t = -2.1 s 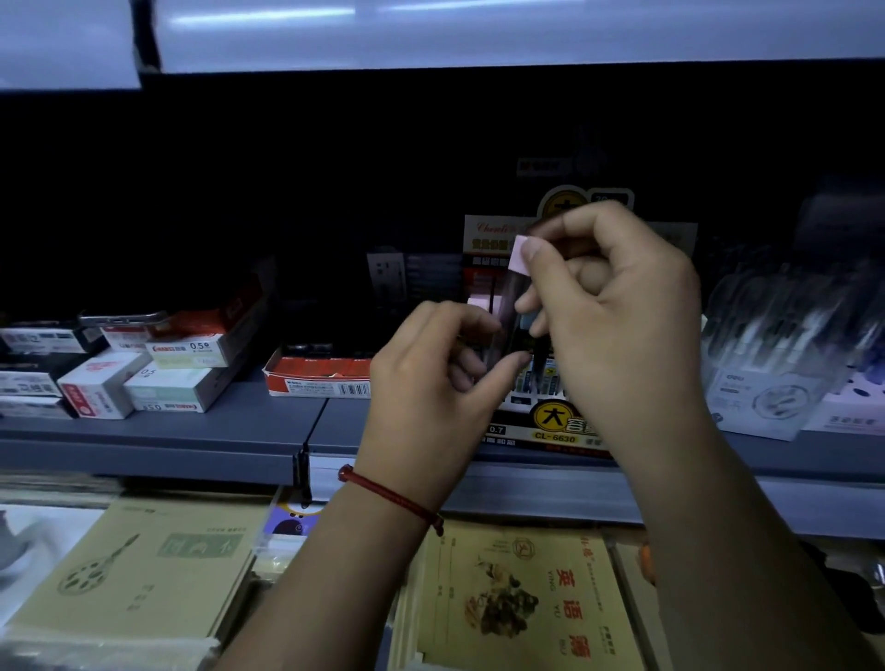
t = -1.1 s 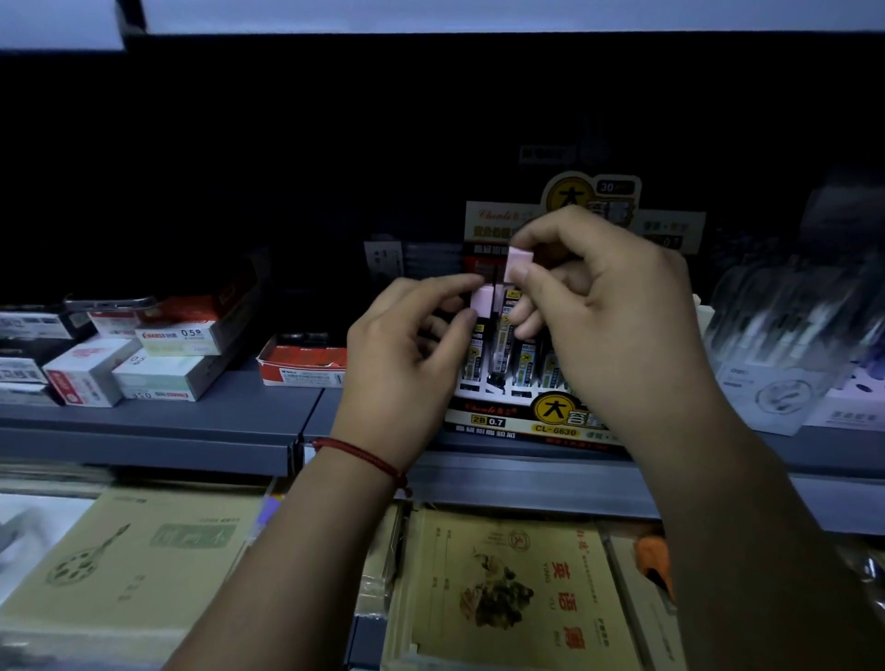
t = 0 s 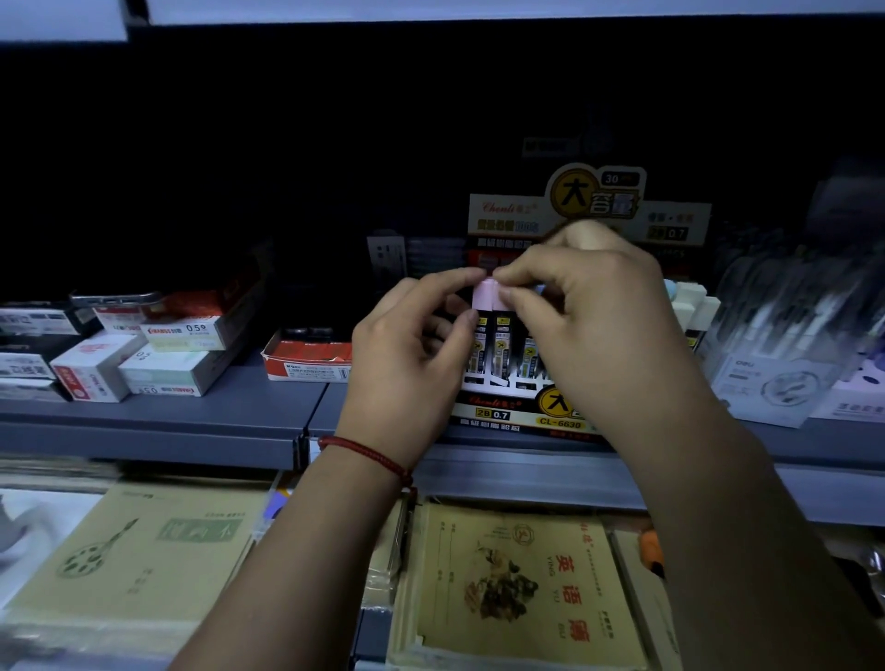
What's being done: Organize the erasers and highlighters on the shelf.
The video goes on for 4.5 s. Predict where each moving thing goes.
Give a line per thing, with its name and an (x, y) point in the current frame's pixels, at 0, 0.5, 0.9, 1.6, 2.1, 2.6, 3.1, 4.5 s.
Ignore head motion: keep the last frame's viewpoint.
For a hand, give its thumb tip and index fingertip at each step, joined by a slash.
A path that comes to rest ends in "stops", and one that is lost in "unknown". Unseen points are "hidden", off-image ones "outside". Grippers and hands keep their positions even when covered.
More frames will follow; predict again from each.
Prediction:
pink-capped pencil lead tube: (478, 328) (479, 329) (477, 322) (479, 328) (478, 327) (434, 322) stops
display box of pencil lead tubes: (581, 315) (581, 315) (581, 315) (581, 315) (581, 315) (581, 315) (581, 315) (528, 316)
left hand: (471, 310)/(481, 269) (474, 308)/(482, 275) (469, 297)/(471, 271) (475, 301)/(482, 274) (452, 317)/(473, 270) (461, 331)/(480, 262) (487, 351)/(453, 266) (464, 287)/(470, 275)
right hand: (507, 282)/(494, 281) (521, 281)/(498, 264) (529, 290)/(501, 259) (515, 287)/(495, 264) (526, 298)/(496, 267) (521, 320)/(506, 250) (566, 306)/(569, 224) (607, 375)/(636, 331)

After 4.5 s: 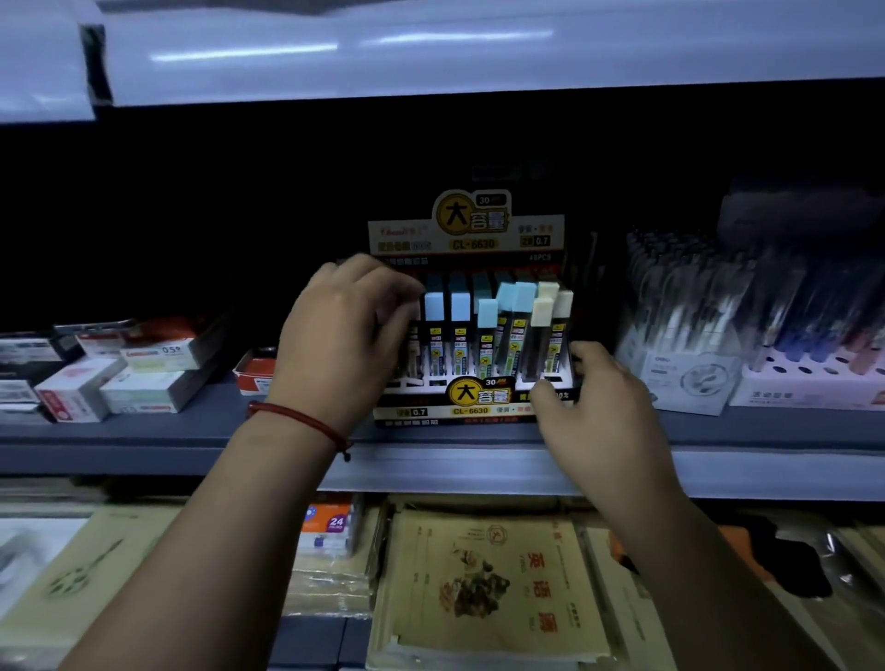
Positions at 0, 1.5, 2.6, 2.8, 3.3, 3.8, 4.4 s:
pink-capped pencil lead tube: (413, 343) (381, 338) (384, 336) stops
left hand: (407, 302)/(413, 291) (384, 384)/(367, 359) stops
right hand: (541, 375)/(569, 335) (423, 302)/(408, 304) (422, 296)/(406, 296) (422, 313)/(413, 315) (413, 306)/(394, 312) (414, 292)/(398, 295) (407, 297)/(395, 295)

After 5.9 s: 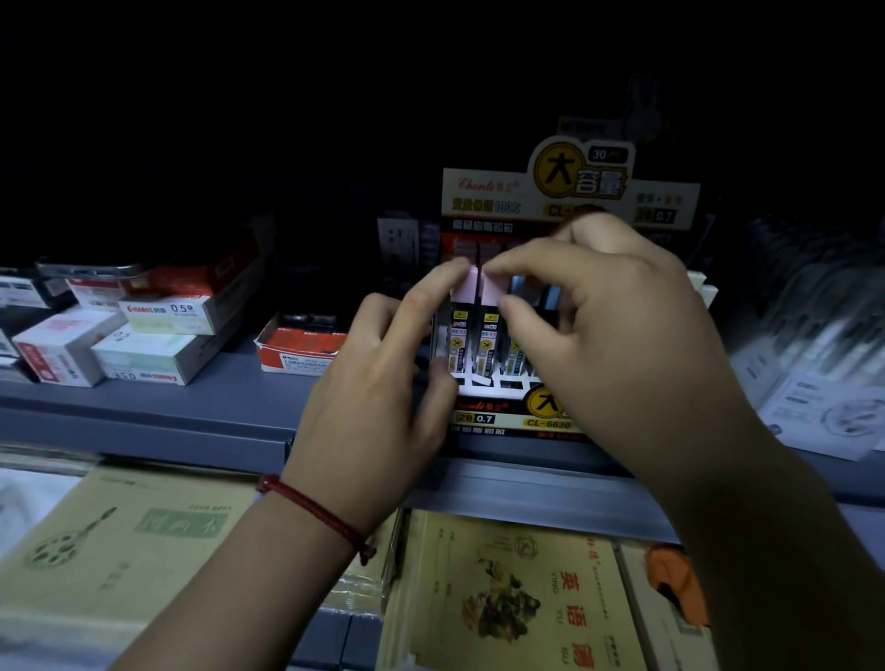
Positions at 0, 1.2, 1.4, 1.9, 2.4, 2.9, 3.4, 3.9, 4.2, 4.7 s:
pink-capped pencil lead tube: (488, 327) (536, 311) stops
blue-capped pencil lead tube: hidden (684, 330) (684, 330) (684, 330) (684, 330) (684, 330) (684, 330) (660, 331) (652, 331) (643, 329)
left hand: (446, 362)/(462, 257) (487, 410)/(424, 307) (471, 394)/(434, 312) (565, 363)/(574, 271) (557, 362)/(580, 256) (557, 364)/(581, 263) (558, 365)/(585, 262) (584, 318)/(587, 277) (583, 316)/(598, 265) (581, 288)/(588, 266)
right hand: (508, 286)/(489, 264) (672, 380)/(706, 332) (641, 399)/(672, 331) (670, 290)/(661, 225) (661, 303)/(602, 228) (684, 297)/(633, 234) (685, 301)/(633, 238) (629, 291)/(622, 273) (617, 296)/(617, 270) (651, 283)/(631, 280)

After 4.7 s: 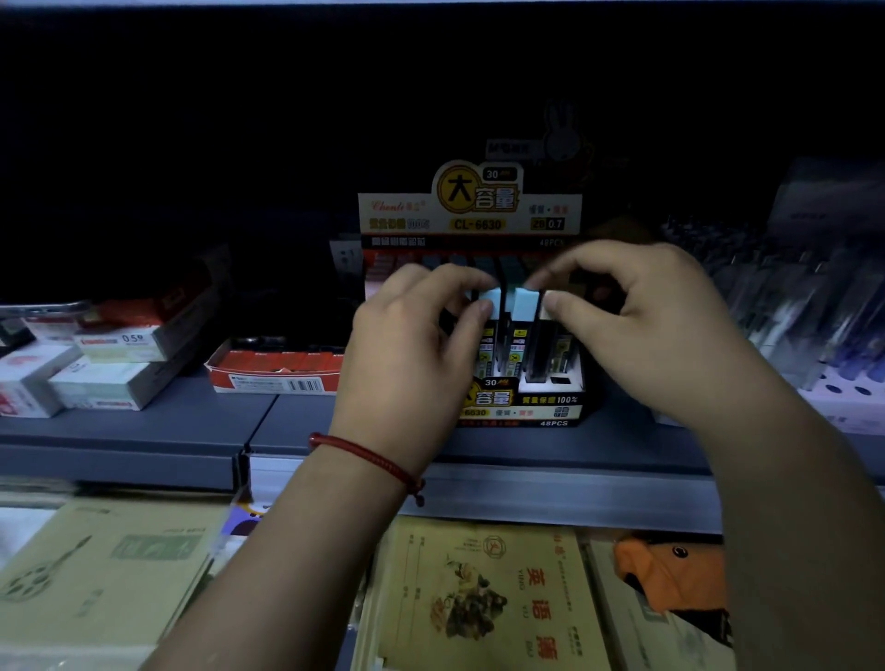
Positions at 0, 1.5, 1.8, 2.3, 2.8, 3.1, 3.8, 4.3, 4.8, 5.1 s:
blue-capped pencil lead tube: (520, 332) (527, 309) (532, 311) (515, 334) (529, 332) stops
cream-capped pencil lead tube: (543, 336) (543, 336) (543, 336) (543, 336) (546, 334) (559, 315) (595, 307) (587, 321) (563, 336) (566, 332)
left hand: (484, 299)/(490, 278) (490, 296)/(496, 278) (480, 319)/(490, 278) (477, 329)/(492, 278) (494, 331)/(504, 272) (510, 341)/(527, 276) stops
right hand: (546, 290)/(527, 288) (546, 251)/(547, 241) (548, 252)/(556, 240) (524, 294)/(520, 287) (558, 305)/(551, 289) (573, 257)/(566, 251) (604, 261)/(584, 234) (576, 278)/(561, 289) (565, 297)/(552, 285) (594, 305)/(559, 250)

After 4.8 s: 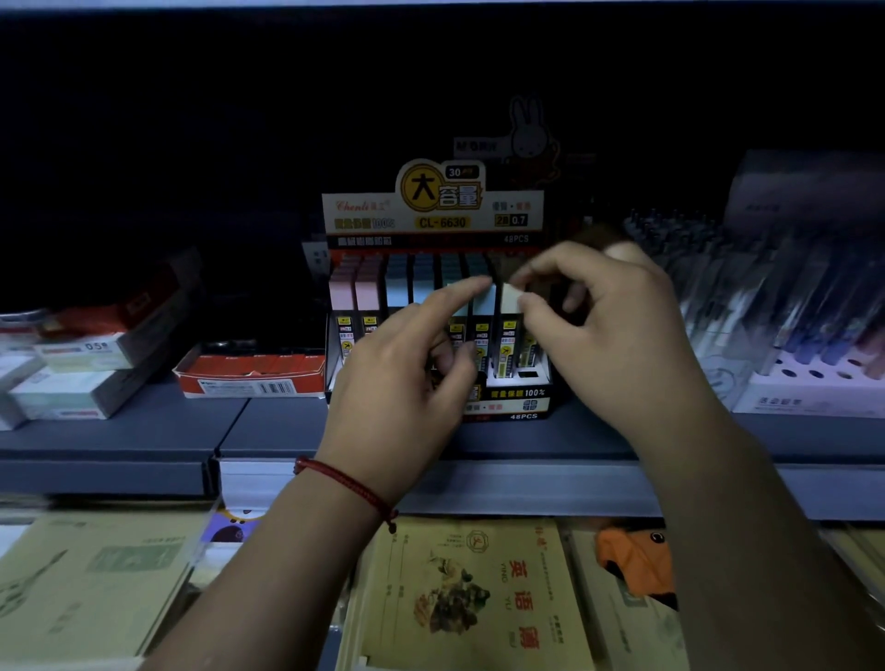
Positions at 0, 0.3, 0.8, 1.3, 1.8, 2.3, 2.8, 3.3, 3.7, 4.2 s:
display box of pencil lead tubes: (436, 306) (436, 306) (436, 306) (436, 306) (436, 306) (436, 306) (435, 308) (456, 294) (459, 288) (449, 288)
left hand: (471, 343)/(484, 273) (470, 341)/(485, 272) (471, 344)/(484, 274) (470, 345)/(483, 273) (468, 345)/(482, 275) (442, 372)/(436, 287) (364, 414)/(347, 377) (386, 373)/(369, 341) (388, 375)/(380, 331) (203, 413)/(166, 367)
right hand: (526, 291)/(512, 281) (555, 299)/(519, 245) (554, 305)/(507, 255) (554, 309)/(503, 268) (551, 298)/(514, 266) (536, 332)/(529, 275) (514, 396)/(540, 333) (528, 361)/(550, 347) (533, 355)/(554, 360) (315, 392)/(325, 352)

